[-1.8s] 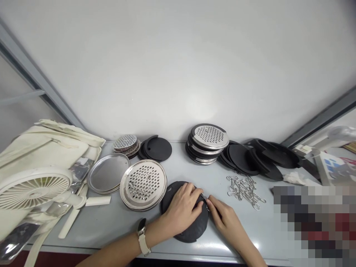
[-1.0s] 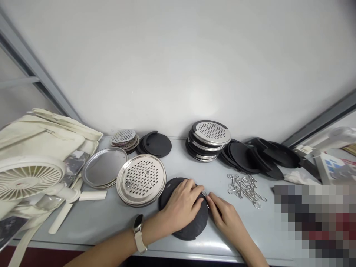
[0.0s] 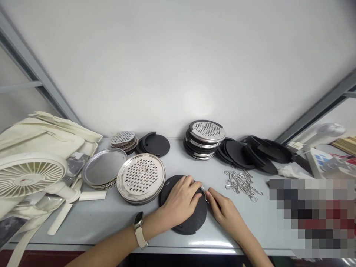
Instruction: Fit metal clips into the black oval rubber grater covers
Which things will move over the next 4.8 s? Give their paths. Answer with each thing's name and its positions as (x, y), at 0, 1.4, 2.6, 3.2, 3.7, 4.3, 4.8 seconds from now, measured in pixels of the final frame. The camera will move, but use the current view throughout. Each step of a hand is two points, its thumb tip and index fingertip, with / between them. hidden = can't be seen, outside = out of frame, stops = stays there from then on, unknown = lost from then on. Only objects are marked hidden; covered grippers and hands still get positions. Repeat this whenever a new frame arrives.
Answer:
left hand: (200, 193)/(203, 189) (200, 194)/(203, 187) (198, 194)/(202, 183) (199, 194)/(207, 181) (200, 195)/(207, 187) stops

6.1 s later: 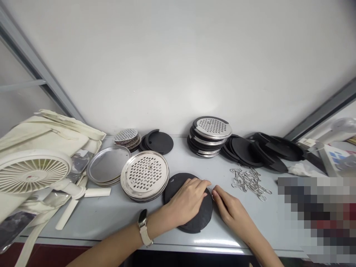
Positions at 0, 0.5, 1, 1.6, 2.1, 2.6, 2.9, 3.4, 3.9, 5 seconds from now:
left hand: (205, 193)/(214, 187) (206, 193)/(215, 188) (206, 194)/(216, 187) (206, 195)/(216, 189) (206, 196)/(216, 190) stops
right hand: (213, 193)/(216, 203) (214, 193)/(217, 203) (214, 193)/(217, 203) (213, 193)/(211, 200) (213, 194)/(213, 203) (214, 194)/(215, 204) (216, 194)/(218, 205) (213, 194)/(209, 201) (213, 194)/(207, 197) (213, 195)/(215, 204)

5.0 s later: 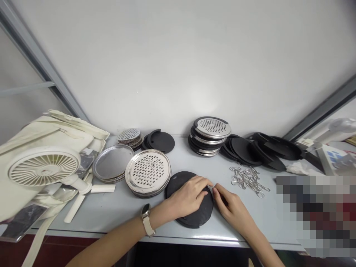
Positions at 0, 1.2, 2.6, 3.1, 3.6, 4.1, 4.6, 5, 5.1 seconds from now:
right hand: (213, 191)/(215, 200) (212, 191)/(212, 200) (212, 190)/(212, 199) (212, 191)/(210, 198) (212, 190)/(212, 200) (213, 190)/(210, 196) stops

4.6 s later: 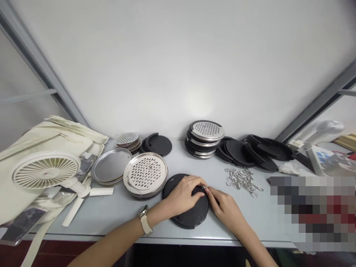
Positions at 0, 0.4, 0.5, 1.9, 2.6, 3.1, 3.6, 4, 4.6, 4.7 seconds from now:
right hand: (207, 190)/(205, 199) (207, 192)/(204, 198) (207, 193)/(205, 199) (206, 194)/(209, 204) stops

